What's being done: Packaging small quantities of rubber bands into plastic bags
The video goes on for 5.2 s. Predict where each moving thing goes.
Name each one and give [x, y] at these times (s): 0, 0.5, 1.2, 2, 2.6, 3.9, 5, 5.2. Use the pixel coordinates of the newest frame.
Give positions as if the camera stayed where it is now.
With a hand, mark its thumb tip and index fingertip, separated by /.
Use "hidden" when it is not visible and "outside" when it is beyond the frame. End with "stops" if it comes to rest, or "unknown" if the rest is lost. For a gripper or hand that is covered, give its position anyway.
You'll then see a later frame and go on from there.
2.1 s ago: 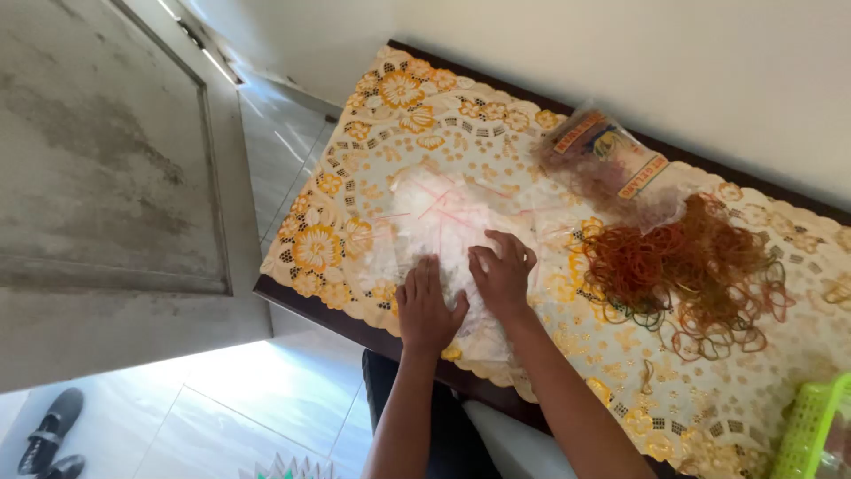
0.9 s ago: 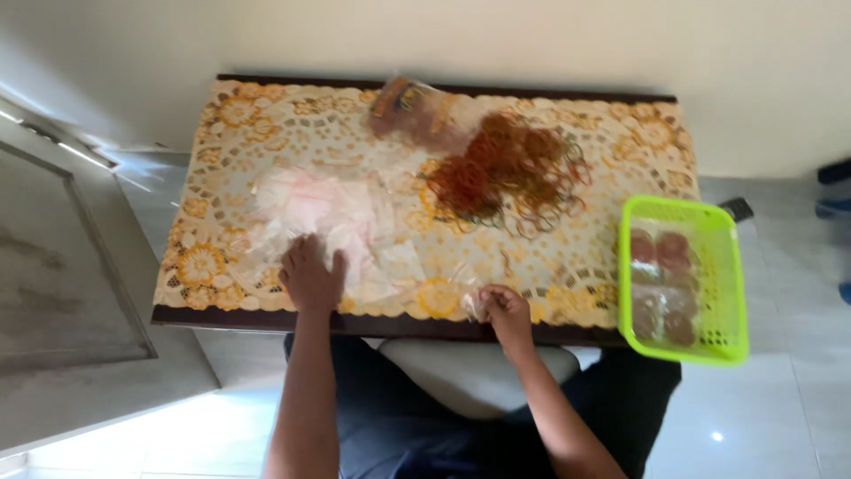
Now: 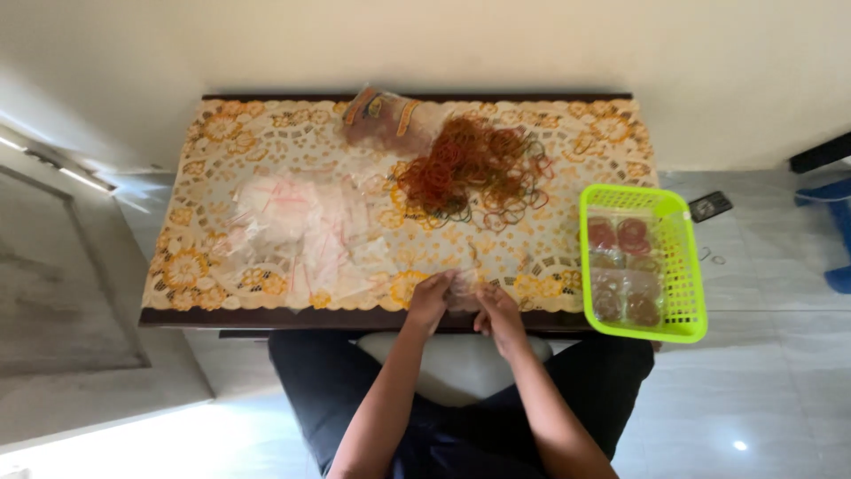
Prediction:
small clear zip bag: [463, 286] [466, 291] [463, 280] [466, 289] [475, 292] [468, 277] [480, 274] [475, 271]
left hand: [454, 270]/[458, 271] [464, 280]/[463, 283] [443, 270]/[451, 272] [448, 275]/[452, 284] [461, 280]/[457, 284] [460, 287]/[464, 288] [459, 294]/[447, 276] [456, 293]/[452, 281]
right hand: [479, 291]/[478, 287] [475, 291]/[473, 289] [457, 306]/[458, 306] [489, 286]/[478, 279] [493, 282]/[496, 275] [463, 298]/[464, 286] [474, 293]/[473, 291] [473, 295]/[470, 294]

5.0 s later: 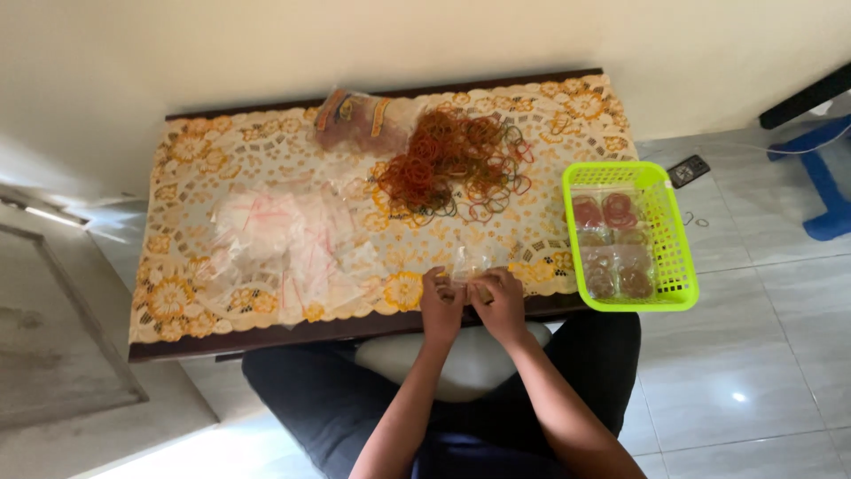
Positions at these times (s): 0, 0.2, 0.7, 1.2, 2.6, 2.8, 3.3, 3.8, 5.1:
small clear zip bag: [476, 263] [471, 262] [463, 265] [467, 274] [471, 282] [470, 289] [467, 299] [468, 300] [450, 302]
left hand: [457, 287]/[442, 270] [454, 286]/[448, 274] [452, 286]/[447, 278] [449, 284]/[448, 283] [483, 303]/[478, 269] [487, 317]/[489, 288] [482, 320]/[485, 294] [479, 313]/[486, 286] [460, 281]/[465, 297]
right hand: [472, 284]/[471, 282] [471, 286]/[468, 286] [468, 287]/[468, 287] [472, 290]/[472, 278] [483, 296]/[486, 258] [479, 298]/[483, 256] [481, 303]/[472, 269] [475, 297]/[467, 272] [465, 287]/[463, 285]

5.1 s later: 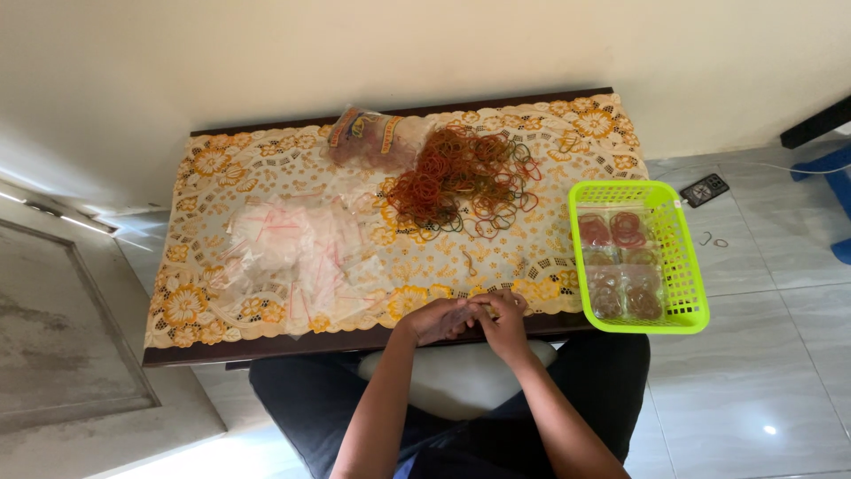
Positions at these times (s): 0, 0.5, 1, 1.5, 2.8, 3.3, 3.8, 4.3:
small clear zip bag: [456, 318] [433, 291] [417, 280] [420, 277] [424, 282] [442, 304] stops
small bunch of red rubber bands: hidden hidden hidden [423, 195] [480, 287] [479, 295] [482, 298] [477, 311]
left hand: [467, 297]/[472, 313] [416, 265]/[451, 263] [397, 260]/[438, 256] [402, 255]/[442, 252] [403, 260]/[445, 256] [424, 280]/[467, 283] [427, 280]/[469, 285] [415, 281]/[459, 279]
right hand: [472, 303]/[470, 301] [493, 276]/[486, 269] [428, 198]/[426, 197] [416, 196]/[422, 194] [483, 291]/[480, 285] [486, 289]/[484, 285] [499, 283]/[494, 275] [478, 306]/[474, 311]

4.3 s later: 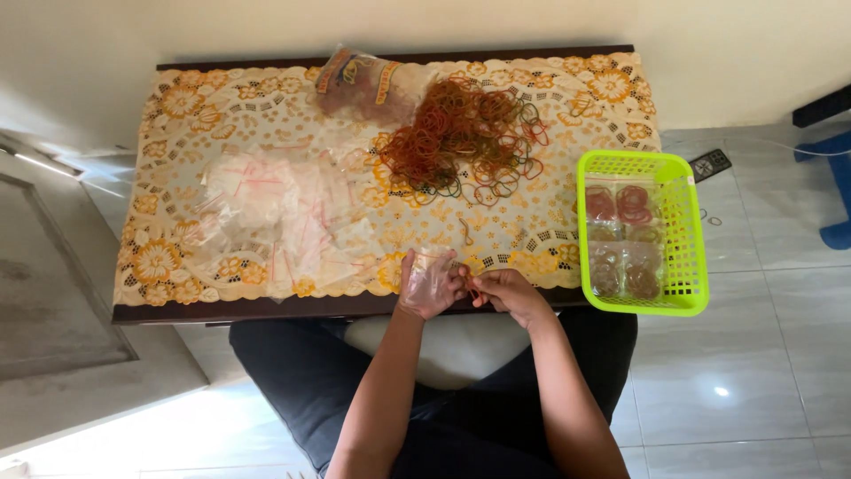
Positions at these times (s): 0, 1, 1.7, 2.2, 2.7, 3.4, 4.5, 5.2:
small clear zip bag: [429, 278] [438, 278] [449, 278] [451, 279] [449, 281] [449, 278] stops
small bunch of red rubber bands: [472, 285] [488, 282] [518, 232] [470, 242] [462, 259] [458, 263] [452, 266] [450, 268]
left hand: [408, 251]/[455, 251] [430, 249]/[473, 261] [439, 250]/[482, 263] [448, 254]/[476, 268] [451, 256]/[470, 267] [453, 255]/[463, 268] [440, 247]/[464, 255] [439, 249]/[461, 262]
right hand: [474, 281]/[469, 285] [488, 282]/[485, 285] [512, 239]/[510, 239] [469, 255]/[469, 255] [463, 264]/[464, 264] [450, 279]/[462, 282] [451, 226]/[445, 262] [442, 224]/[443, 271]

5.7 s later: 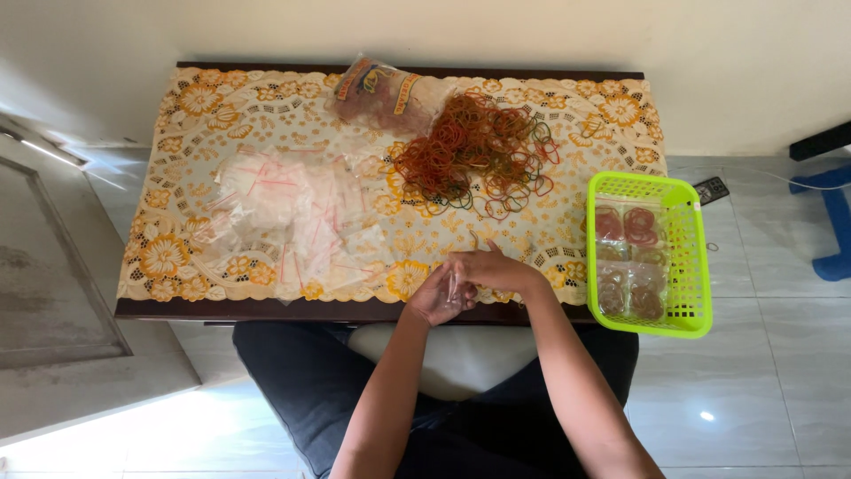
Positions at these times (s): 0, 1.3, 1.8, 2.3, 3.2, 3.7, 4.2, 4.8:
small clear zip bag: [453, 286] [485, 281] [478, 285] [479, 282] [484, 278] [487, 275] [490, 275] [492, 261]
small bunch of red rubber bands: [457, 283] [477, 282] [472, 286] [471, 283] [473, 279] [475, 277] [477, 278] [482, 271]
left hand: [449, 260]/[469, 274] [474, 281]/[470, 281] [475, 281]/[472, 282] [473, 280]/[471, 280] [469, 275]/[465, 282] [467, 273]/[467, 277] [473, 276]/[473, 279] [445, 261]/[471, 269]
right hand: [452, 257]/[439, 260] [504, 270]/[498, 275] [492, 273]/[489, 284] [494, 271]/[493, 283] [501, 268]/[498, 275] [508, 266]/[502, 276] [514, 265]/[504, 273] [514, 246]/[512, 247]

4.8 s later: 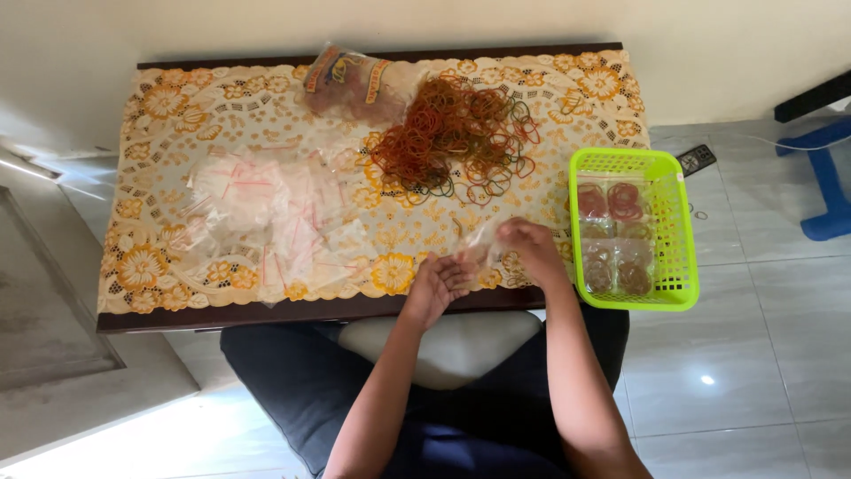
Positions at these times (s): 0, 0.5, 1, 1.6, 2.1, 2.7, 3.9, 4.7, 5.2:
small clear zip bag: [479, 250] [452, 286] [446, 285] [445, 284] [442, 280] [441, 275] [413, 236] [411, 238] [413, 252]
small bunch of red rubber bands: [469, 261] [451, 289] [447, 289] [444, 288] [441, 284] [439, 280] [418, 244] [415, 244] [417, 259]
few red rubber bands: hidden hidden hidden hidden hidden hidden [425, 142] [447, 117] [457, 231]
left hand: [432, 253]/[459, 259] [430, 253]/[464, 266] [424, 248]/[462, 260] [424, 249]/[456, 265] [417, 247]/[453, 262] [414, 241]/[453, 250] [376, 208]/[423, 206] [366, 213]/[418, 206] [372, 222]/[428, 217]
right hand: [500, 233]/[498, 235] [453, 266]/[447, 255] [510, 288]/[512, 284] [471, 227]/[484, 181] [457, 206]/[457, 211] [434, 201]/[438, 180] [418, 142]/[422, 142] [445, 115]/[444, 119] [469, 230]/[468, 232]

